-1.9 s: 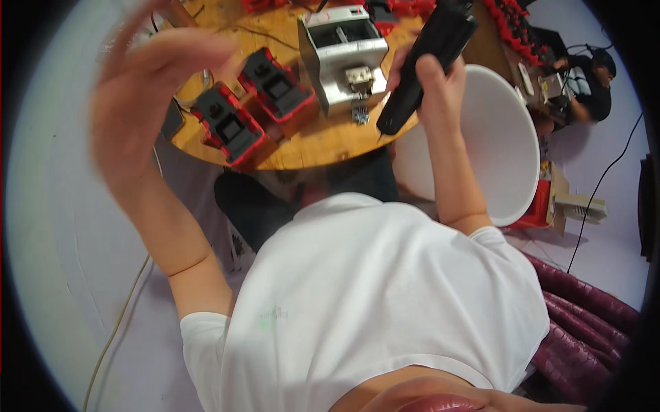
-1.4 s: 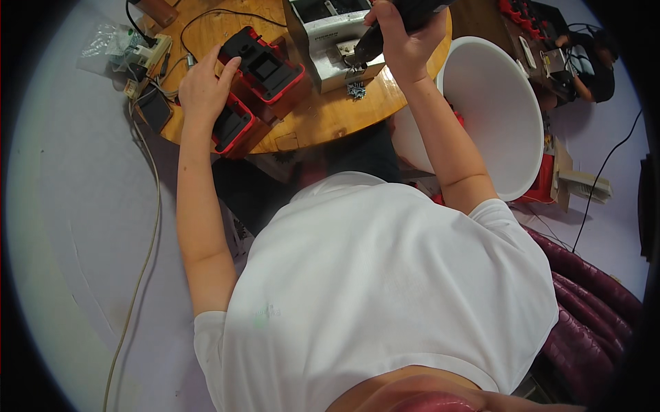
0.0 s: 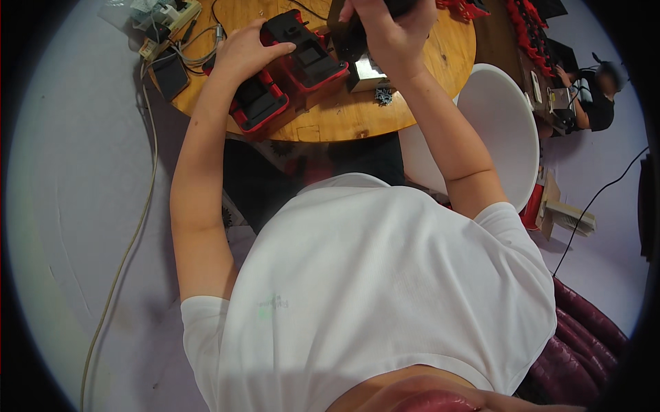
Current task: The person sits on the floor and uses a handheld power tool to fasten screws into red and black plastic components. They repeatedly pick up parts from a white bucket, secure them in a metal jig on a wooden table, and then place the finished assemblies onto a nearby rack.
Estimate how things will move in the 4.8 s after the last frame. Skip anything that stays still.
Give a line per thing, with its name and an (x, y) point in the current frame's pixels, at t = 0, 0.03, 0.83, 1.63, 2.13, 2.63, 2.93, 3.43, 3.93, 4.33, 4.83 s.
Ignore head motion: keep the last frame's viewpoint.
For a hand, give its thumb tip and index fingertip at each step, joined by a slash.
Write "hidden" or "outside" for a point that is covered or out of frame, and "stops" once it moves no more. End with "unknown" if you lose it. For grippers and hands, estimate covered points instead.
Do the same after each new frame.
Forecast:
black electric screwdriver: (373, 19) (371, 17) (427, 46) (433, 46) (411, 57) (329, 62) (300, 68) (426, 49) (432, 46) (424, 46) (311, 71)
left hand: (291, 48)/(266, 22) (292, 48)/(267, 22) (257, 46)/(232, 31) (256, 44)/(234, 31) (259, 42)/(237, 27) (259, 39)/(236, 37) (258, 45)/(237, 32) (259, 44)/(237, 32) (257, 43)/(235, 33) (257, 43)/(235, 33) (259, 38)/(233, 33)
right hand: outside outside (420, 18)/(436, 12) (437, 17)/(454, 11) outside outside (272, 16)/outside (444, 13)/(455, 9) (433, 14)/(453, 9) (427, 14)/(443, 10) outside

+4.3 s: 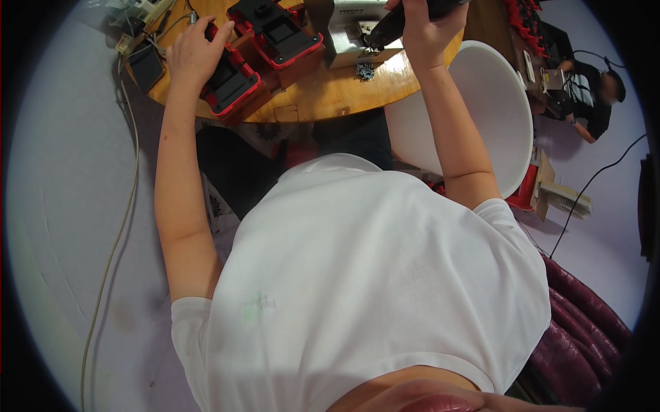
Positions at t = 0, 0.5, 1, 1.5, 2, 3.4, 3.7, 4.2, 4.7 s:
black electric screwdriver: (404, 14) (271, 41) (236, 53) (237, 60) (398, 22) (217, 66) (391, 20) (387, 23) hidden
left hand: (230, 26)/(209, 18) (232, 20)/(207, 17) (228, 22)/(215, 16) (236, 20)/(219, 18) (231, 24)/(208, 16) (226, 27)/(207, 21) (227, 26)/(229, 6) stops
right hand: outside outside (210, 7)/outside outside outside outside outside outside unknown

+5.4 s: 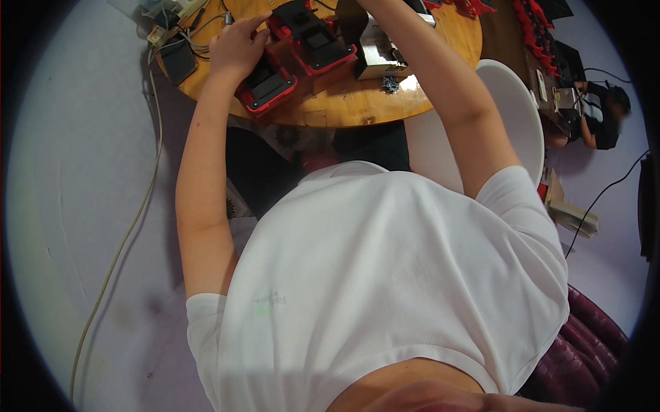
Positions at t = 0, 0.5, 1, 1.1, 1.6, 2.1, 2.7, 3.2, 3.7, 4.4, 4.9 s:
black electric screwdriver: hidden (422, 37) hidden hidden hidden (404, 24) (409, 37) (246, 9) (238, 17) (424, 32) (340, 15)
left hand: (265, 33)/(270, 15) (265, 31)/(269, 11) (269, 30)/(257, 14) (269, 31)/(256, 15) (271, 32)/(259, 18) (268, 33)/(265, 13) (273, 34)/(260, 15) (267, 46)/(229, 31) (271, 47)/(230, 32) (262, 44)/(230, 32) (262, 45)/(219, 21)

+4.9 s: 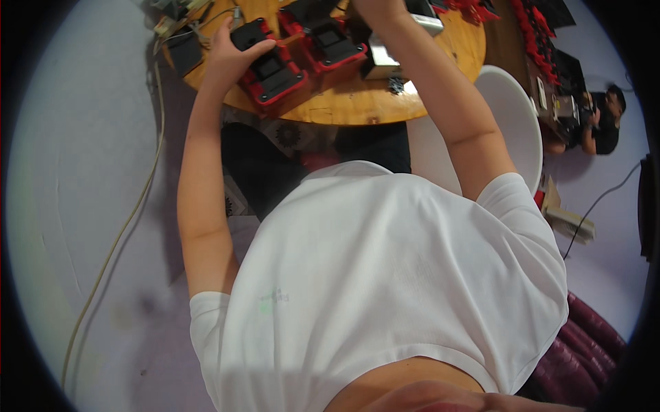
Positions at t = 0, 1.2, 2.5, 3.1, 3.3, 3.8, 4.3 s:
black electric screwdriver: (353, 14) (230, 1) (329, 30) (323, 26) (318, 25) (305, 23) hidden
red and black plastic assembly: (266, 65) (266, 65) (259, 73) outside outside (487, 166) hidden
red and black plastic assembly: (324, 35) (324, 35) hidden (258, 12) (446, 21) (493, 148) hidden
red and black plastic assembly: hidden hidden hidden (505, 22) (505, 22) (505, 22) (489, 2)
left hand: (270, 42)/(227, 17) (265, 57)/(229, 37) (298, 27)/(298, 51) outside outside (504, 101)/(495, 84) (479, 14)/(481, 8)
right hand: outside outside (318, 52)/(329, 35) (310, 46)/(318, 34) (313, 44)/(321, 27) (316, 83)/(308, 54) (335, 88)/(305, 64)

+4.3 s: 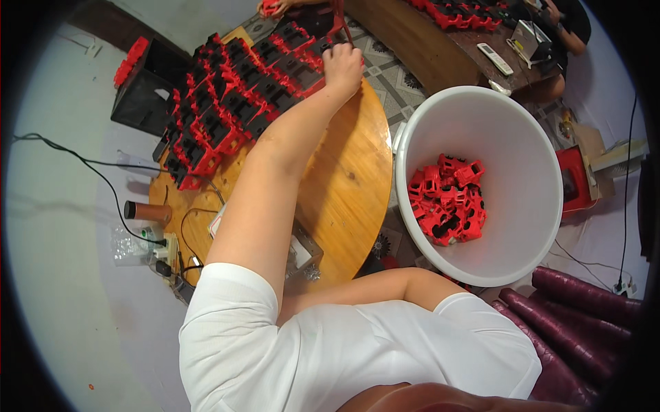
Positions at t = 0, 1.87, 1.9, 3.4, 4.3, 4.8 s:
black electric screwdriver: hidden (219, 282) (219, 282) (265, 303) (257, 278) (260, 275)
red and black plastic assembly: (258, 117) (281, 135) (281, 135) (198, 304) (205, 303) (228, 316)
red and black plastic assembly: (340, 57) (325, 129) (325, 129) (226, 292) stops
left hand: (362, 65)/(357, 55) (337, 152)/(320, 131) (337, 150)/(323, 130) (241, 308)/(222, 296) (239, 305)/(225, 299) (212, 264)/(192, 245)
right hand: (248, 331)/(236, 305) (243, 311)/(234, 299) (243, 311)/(234, 299) (221, 291)/(226, 272) (229, 266)/(235, 246) (233, 264)/(240, 250)

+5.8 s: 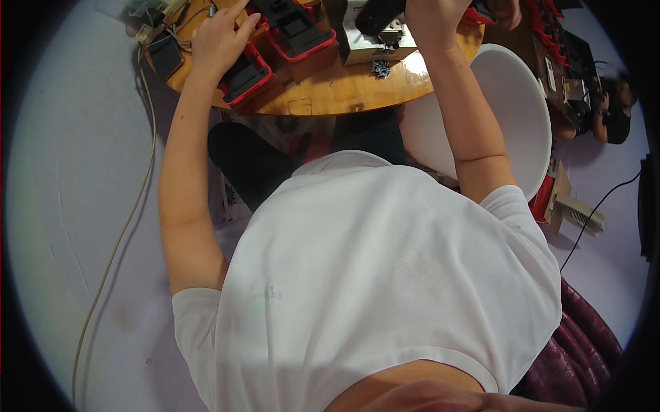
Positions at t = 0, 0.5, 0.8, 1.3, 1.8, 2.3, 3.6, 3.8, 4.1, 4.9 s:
black electric screwdriver: (384, 12) (331, 9) (323, 12) (408, 18) (330, 20) (292, 23) (399, 16) (399, 17) (387, 21) (220, 28)
left hand: (255, 17)/outside (252, 19)/(244, 5) (251, 17)/(245, 4) (252, 17)/(243, 3) (254, 17)/(246, 3) (254, 14)/(241, 6) (254, 16)/(245, 4) (253, 17)/(245, 4) (253, 18)/(243, 5) (242, 23)/(238, 16)
right hand: outside outside outside outside outside outside outside outside outside (180, 50)/outside

